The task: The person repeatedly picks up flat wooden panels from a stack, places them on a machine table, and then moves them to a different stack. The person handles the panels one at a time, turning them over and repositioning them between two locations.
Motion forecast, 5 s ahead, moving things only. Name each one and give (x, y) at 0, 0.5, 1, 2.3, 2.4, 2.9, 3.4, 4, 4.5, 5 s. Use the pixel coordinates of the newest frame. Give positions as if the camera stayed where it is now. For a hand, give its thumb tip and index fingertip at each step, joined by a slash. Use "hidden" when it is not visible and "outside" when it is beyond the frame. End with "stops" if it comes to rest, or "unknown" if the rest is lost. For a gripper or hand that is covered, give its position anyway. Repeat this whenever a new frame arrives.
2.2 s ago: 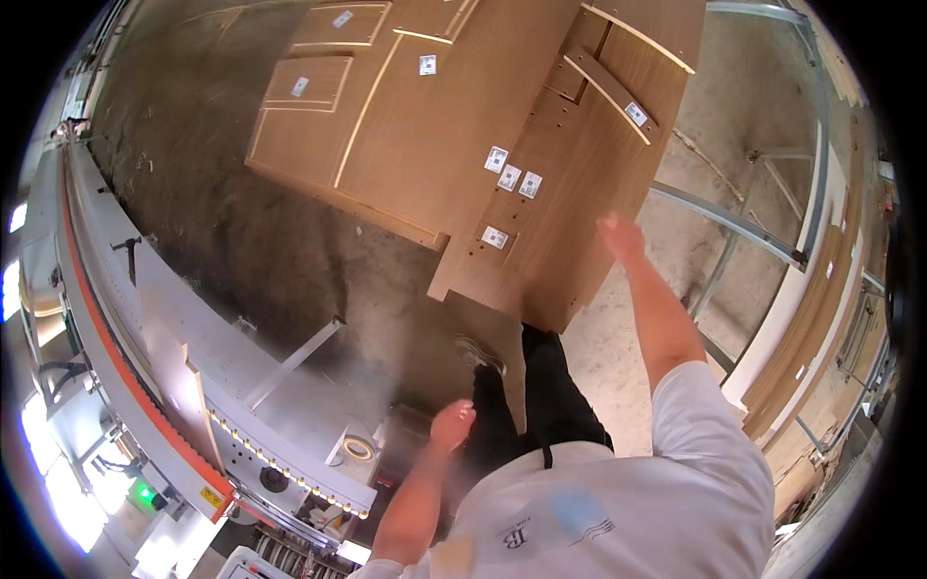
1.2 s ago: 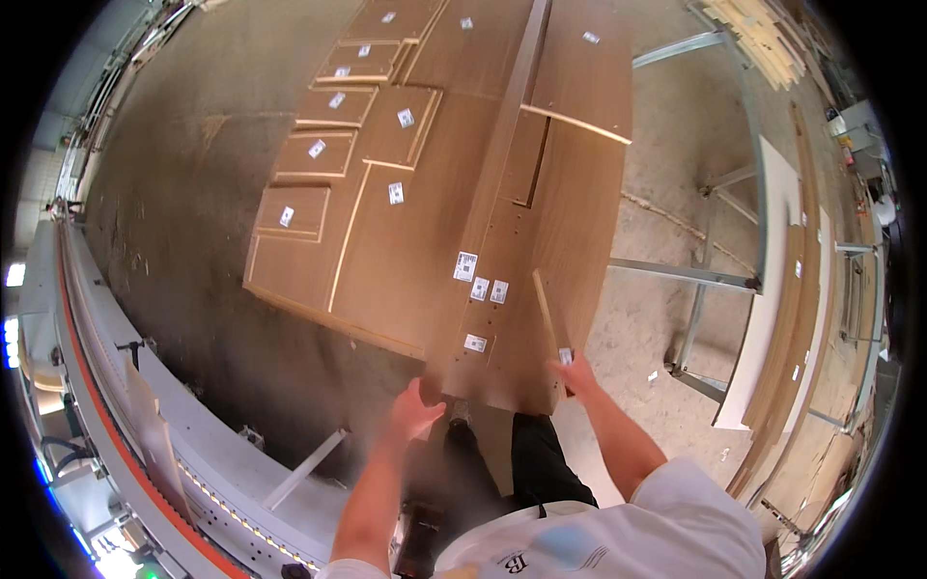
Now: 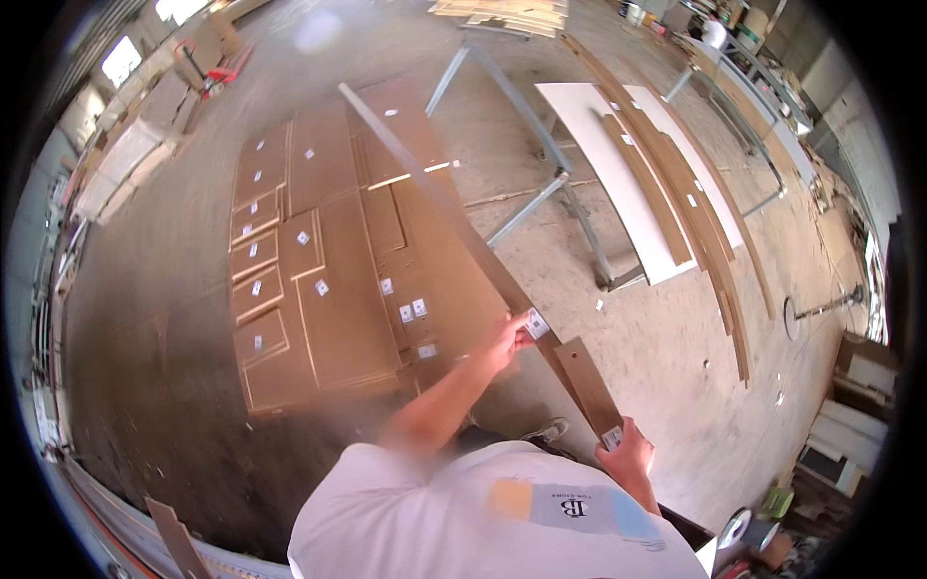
short narrow wooden board: (589, 391) (665, 427) (711, 395) (746, 313) (742, 283) (710, 216) (703, 216) (703, 216) hidden hidden
long wooden strip: (466, 232) (600, 245) (685, 222) (702, 203) (702, 203) (702, 203) (702, 203) (702, 203) hidden hidden
left hand: (527, 314)/(527, 318) (638, 361)/(638, 356) (696, 330)/(695, 329) (662, 297)/(657, 299) (673, 306)/(665, 307) (670, 373)/(664, 376) (642, 394)/(635, 396) (574, 443)/(575, 441) (521, 451)/(522, 450) (415, 406)/(416, 406)
right hand: (602, 449)/(623, 421) (659, 465)/(675, 451) (701, 435)/(712, 427) (744, 344)/(750, 336) (741, 312)/(746, 305) (709, 237)/(712, 232) (673, 327)/(670, 329) (629, 317)/(632, 321) (527, 308)/(528, 312) (538, 333)/(541, 336)

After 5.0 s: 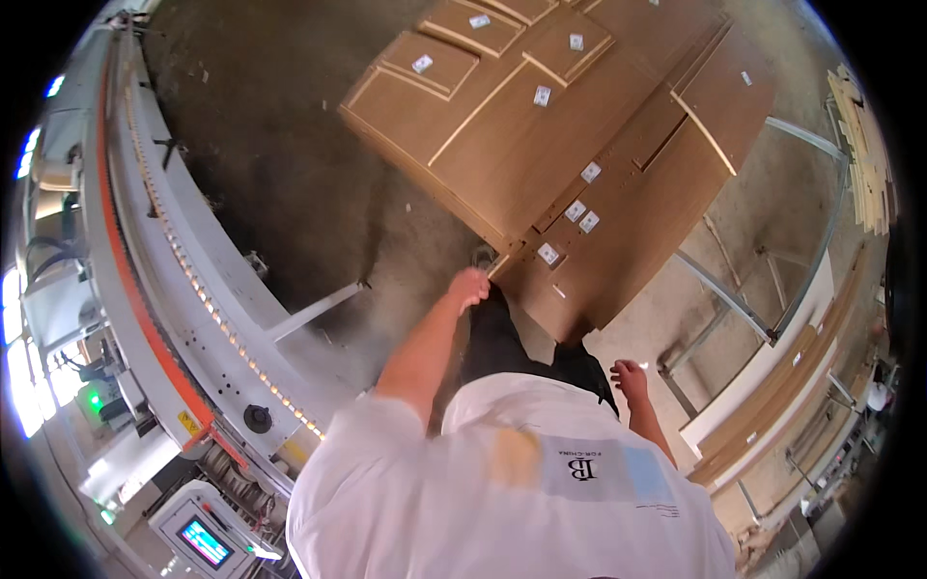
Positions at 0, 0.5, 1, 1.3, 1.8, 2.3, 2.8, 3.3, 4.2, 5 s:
large wooden panel: (533, 130) (533, 130) (522, 141) (536, 133) (599, 156) (587, 256) (476, 280) (365, 352) (309, 401) (270, 331)
left hand: (485, 277)/(486, 278) (456, 189)/(457, 192) (438, 187)/(429, 177) (450, 205)/(448, 183) (521, 261)/(522, 249) (588, 246)/(580, 249) (476, 357)/(477, 341) (398, 424)/(405, 410) (331, 453)/(330, 458) (284, 415)/(282, 415)
right hand: (617, 362)/(613, 362) (563, 339)/(560, 342) (524, 228)/(526, 238) (521, 233)/(530, 240) (576, 311)/(589, 324) (571, 431)/(581, 432) (636, 377)/(631, 366) (507, 287)/(518, 284) (373, 382)/(386, 364) (343, 330)/(356, 314)

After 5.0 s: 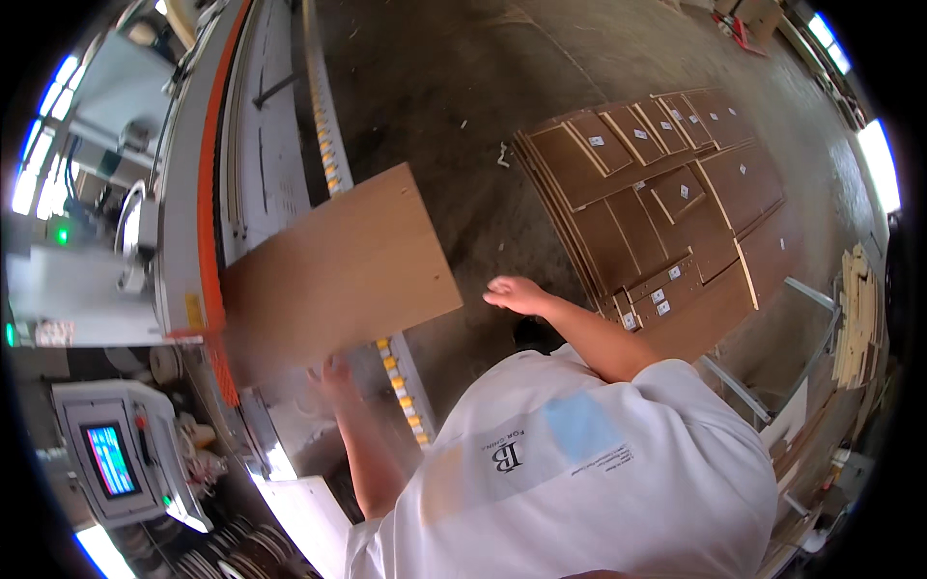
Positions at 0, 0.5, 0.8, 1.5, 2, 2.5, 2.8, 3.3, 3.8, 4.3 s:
large wooden panel: (340, 275) (314, 233) (314, 233) (314, 233) hidden hidden hidden hidden hidden hidden
small narrow wooden slat: (682, 121) (682, 121) (682, 121) (682, 121) (682, 121) (682, 121) (682, 121) (681, 126) (675, 163) (679, 237)
left hand: (324, 365)/(310, 366) (444, 255)/(442, 247) (466, 196)/(463, 190) (478, 101)/(479, 103) (549, 87)/(551, 91) (631, 107)/(631, 106) (655, 112)/(661, 107) (653, 110)/(660, 105) (652, 141)/(661, 147) (656, 158)/(669, 163)
right hand: (487, 298)/(495, 293) (574, 263)/(578, 274) (552, 220)/(551, 225) (555, 211)/(552, 218) (554, 171)/(548, 177) (524, 125)/(520, 128) (539, 110)/(533, 113) (528, 104)/(524, 107) (526, 104)/(522, 105) (547, 132)/(541, 137)

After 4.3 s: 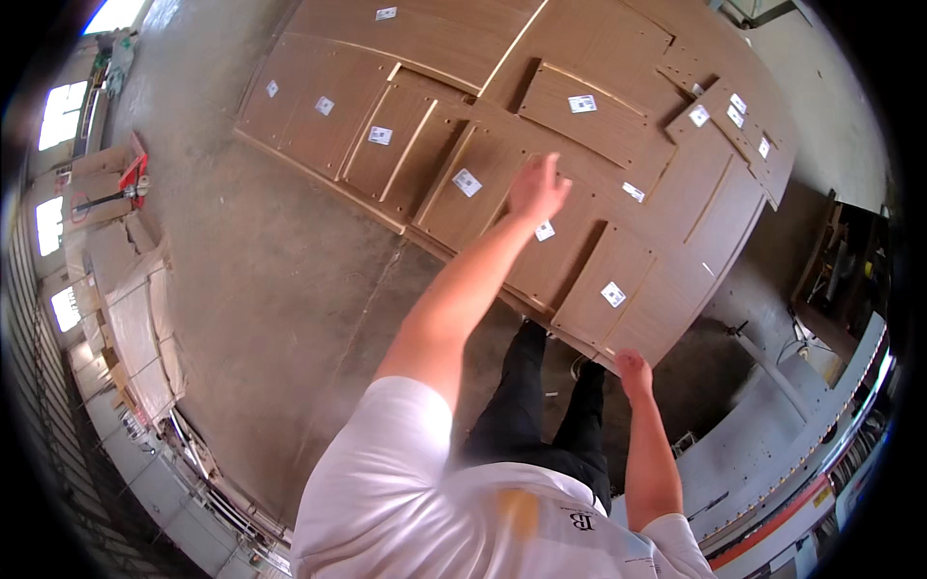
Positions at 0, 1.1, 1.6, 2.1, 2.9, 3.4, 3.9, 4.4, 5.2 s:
small grooved wooden panel: (584, 114) (584, 114) (584, 114) (584, 114) (584, 114) (589, 114) (622, 125) (585, 252) (530, 256)
small grooved wooden panel: (387, 140) (410, 161) (437, 172) (480, 204) (517, 239) (516, 237) (516, 237) (516, 237) (511, 244)
small grooved wooden panel: (471, 188) (471, 188) (471, 188) hidden hidden hidden hidden hidden (504, 244)
small grooved wooden panel: (555, 246) (555, 246) (555, 246) (555, 246) hidden hidden hidden hidden (624, 260)
small grooved wooden panel: (605, 288) (603, 284) (579, 272) (597, 277) (581, 252) (581, 251) (581, 251) (586, 255) (595, 263)
left hand: (562, 181)/(547, 153) (399, 179)/(369, 161) (417, 184)/(400, 178) (463, 223)/(437, 202) (494, 248)/(478, 234) (567, 108)/(566, 64) (587, 122)/(581, 98) (562, 263)/(539, 253) (524, 288)/(514, 282)
right hand: (619, 356)/(620, 353) (613, 304)/(617, 312) (590, 298)/(592, 303) (614, 302)/(625, 302) (615, 279)/(632, 273) (601, 301)/(639, 279) (597, 297)/(637, 280) (618, 281)/(635, 276) (602, 293)/(610, 293)

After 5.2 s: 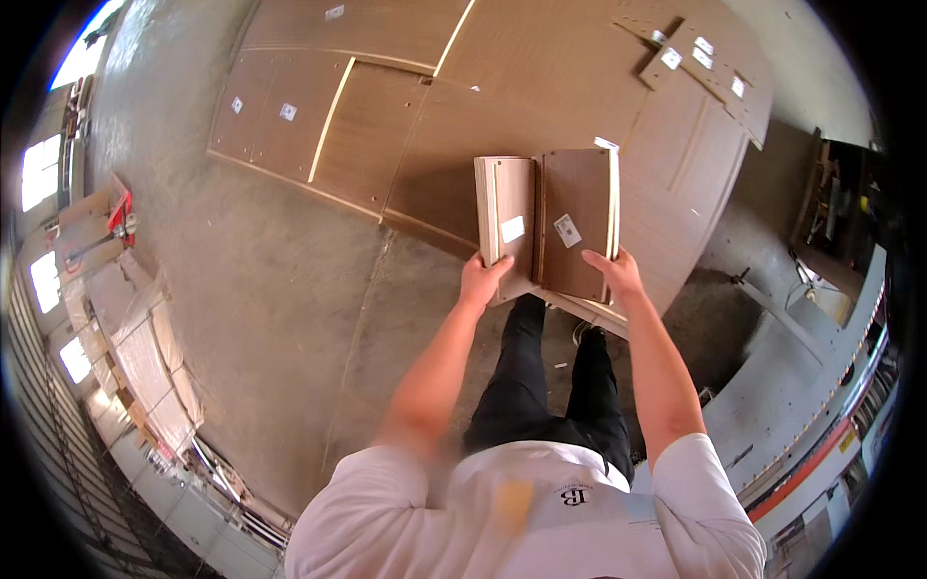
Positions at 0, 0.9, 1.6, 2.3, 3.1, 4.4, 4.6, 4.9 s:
small grooved wooden panel: (510, 227) (787, 415) (880, 324) hidden hidden hidden (882, 371) (871, 386)
small grooved wooden panel: (488, 217) (741, 362) hidden hidden hidden hidden hidden hidden
small grooved wooden panel: (479, 217) (735, 354) hidden hidden hidden hidden hidden hidden
small grooved wooden panel: (605, 217) (763, 317) (856, 326) hidden hidden hidden hidden hidden
small grooved wooden panel: (577, 224) (770, 336) (861, 318) hidden hidden hidden hidden hidden
left hand: (508, 260)/(498, 256) (732, 399)/(716, 384) (821, 291)/(808, 267) unknown
right hand: (588, 254)/(598, 254) (755, 382)/(752, 375) (855, 347)/(847, 346) unknown

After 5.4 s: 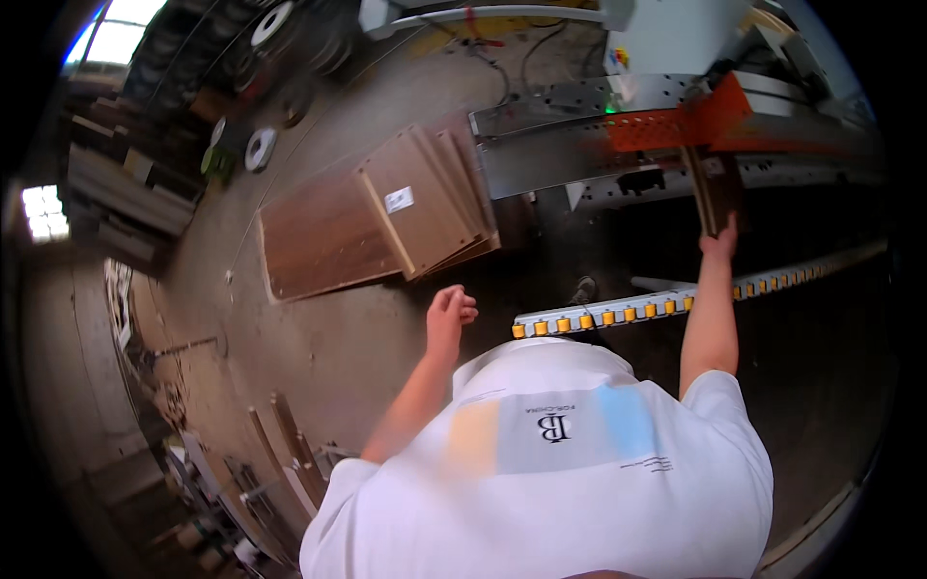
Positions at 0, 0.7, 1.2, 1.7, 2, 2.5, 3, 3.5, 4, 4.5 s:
small grooved wooden panel: (713, 181) (718, 249) (718, 249) (718, 249) hidden hidden hidden hidden hidden hidden
small grooved wooden panel: (417, 200) (414, 238) (531, 224) (611, 190) (648, 182) (701, 183) (636, 323) stops
small grooved wooden panel: hidden (422, 201) (422, 201) (422, 201) (422, 201) (422, 201) (420, 199) (421, 196) (453, 215) (588, 209)
left hand: (457, 292)/(461, 291) (462, 290)/(462, 290) (505, 313)/(507, 308) (509, 322)/(509, 318) (506, 321)/(507, 316) (473, 294)/(477, 292) (409, 261)/(420, 269) (407, 260)/(412, 261) (472, 280)/(473, 291) (498, 305)/(502, 310)
right hand: (731, 210)/(721, 210) (526, 259)/(521, 257) (602, 239)/(595, 236) (636, 215)/(634, 217) (659, 213)/(656, 216) (717, 205)/(708, 207) (650, 227)/(643, 231) (569, 242)/(566, 243) (520, 258)/(510, 259) (615, 244)/(613, 243)

